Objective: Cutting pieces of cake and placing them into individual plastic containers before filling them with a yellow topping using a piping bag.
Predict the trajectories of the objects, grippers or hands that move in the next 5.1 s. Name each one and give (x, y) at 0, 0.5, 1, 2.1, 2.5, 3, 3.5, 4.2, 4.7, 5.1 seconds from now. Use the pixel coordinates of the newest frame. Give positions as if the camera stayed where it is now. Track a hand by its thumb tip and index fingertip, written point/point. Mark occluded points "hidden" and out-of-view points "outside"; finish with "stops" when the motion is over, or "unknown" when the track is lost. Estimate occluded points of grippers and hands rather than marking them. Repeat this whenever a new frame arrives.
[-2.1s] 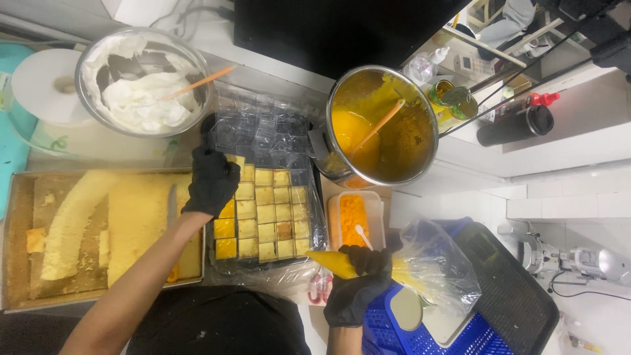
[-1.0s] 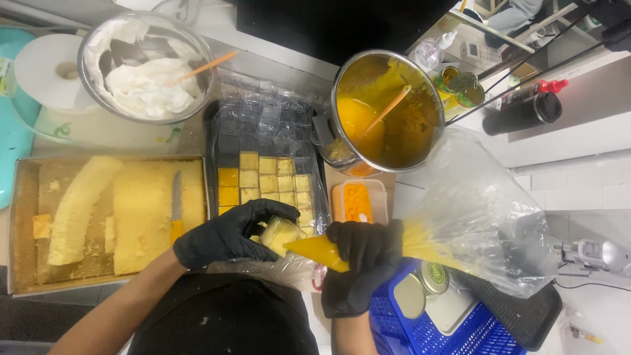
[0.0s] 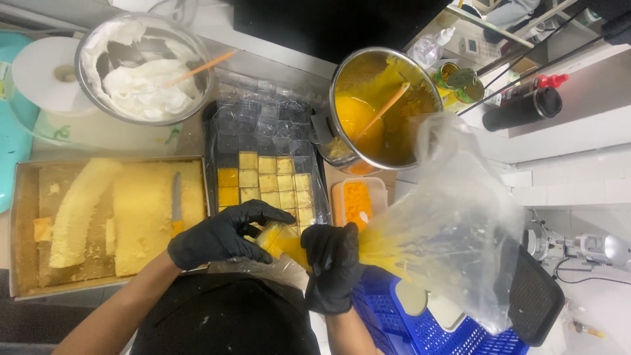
piping bag with yellow topping: (399, 247) (401, 251) (393, 255) (435, 262) (437, 261) (455, 271) (454, 261) (443, 258) (439, 263) (445, 263)
square plastic cake cup: (277, 241) (272, 240) (272, 241) (228, 155) hidden hidden hidden hidden hidden (230, 161)
square plastic cake cup: (247, 161) (247, 161) (247, 161) (247, 161) (247, 161) (247, 161) (247, 161) (247, 161) (254, 162) (262, 168)
left hand: (269, 264)/(289, 222) (266, 265)/(286, 224) (265, 263)/(282, 223) (222, 171)/(224, 143) (238, 153)/(234, 154) (238, 156)/(240, 151) (236, 153)/(238, 151) (240, 168)/(236, 165) (234, 163)/(232, 159) (242, 149)/(258, 147)
right hand: (351, 229)/(331, 260) (349, 235)/(329, 259) (344, 240)/(331, 256) (415, 240)/(400, 257) (414, 243)/(398, 259) (440, 253)/(420, 272) (438, 243)/(418, 258) (418, 241)/(406, 258) (421, 248)/(401, 264) (418, 248)/(412, 270)

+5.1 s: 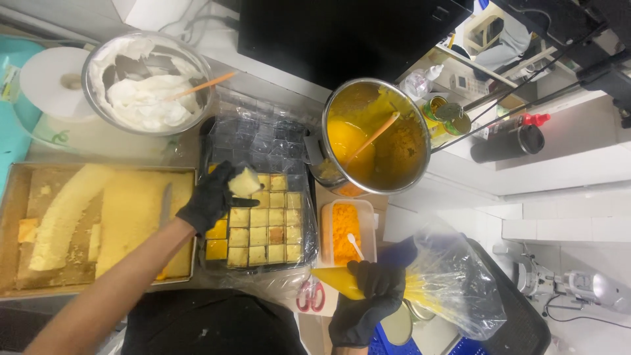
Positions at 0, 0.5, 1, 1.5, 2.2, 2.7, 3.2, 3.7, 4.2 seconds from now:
piping bag with yellow topping: (414, 286) (406, 266) (389, 279) (385, 291) (389, 295) (387, 299) (410, 281) (410, 273) (398, 266)
square plastic cake cup: (245, 182) (274, 254) (268, 272) (269, 269) (272, 270) (272, 270) (231, 190) (235, 175) (237, 176)
left hand: (228, 163)/(244, 162) (271, 284)/(290, 238) (272, 295)/(293, 243) (266, 296)/(285, 243) (269, 299)/(285, 246) (269, 295)/(283, 246) (238, 202)/(231, 178) (236, 191)/(240, 157) (219, 213)/(224, 207)
right hand: (389, 270)/(382, 291) (401, 255)/(366, 265) (360, 255)/(331, 288) (367, 272)/(337, 301) (373, 268)/(343, 292) (373, 272)/(344, 292) (399, 261)/(385, 277) (403, 258)/(382, 272) (391, 250)/(376, 235)

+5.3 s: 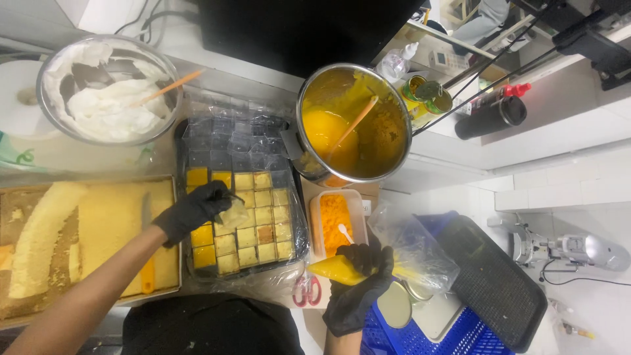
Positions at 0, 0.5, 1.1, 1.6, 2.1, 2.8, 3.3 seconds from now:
piping bag with yellow topping: (394, 266) (377, 250) (383, 258) (384, 263) (381, 276) (386, 287) (403, 288)
square plastic cake cup: (235, 214) (269, 250) (273, 278) (268, 288) (264, 282) (265, 286) (264, 274)
left hand: (230, 205)/(232, 200) (261, 256)/(273, 226) (263, 304)/(285, 251) (260, 310)/(277, 257) (252, 306)/(270, 252) (257, 309)/(277, 263) (251, 296)/(276, 246)
right hand: (388, 248)/(372, 242) (367, 231)/(351, 237) (346, 259)/(322, 283) (345, 261)/(321, 282) (340, 280)/(319, 295) (326, 270)/(314, 283) (327, 279)/(324, 286)

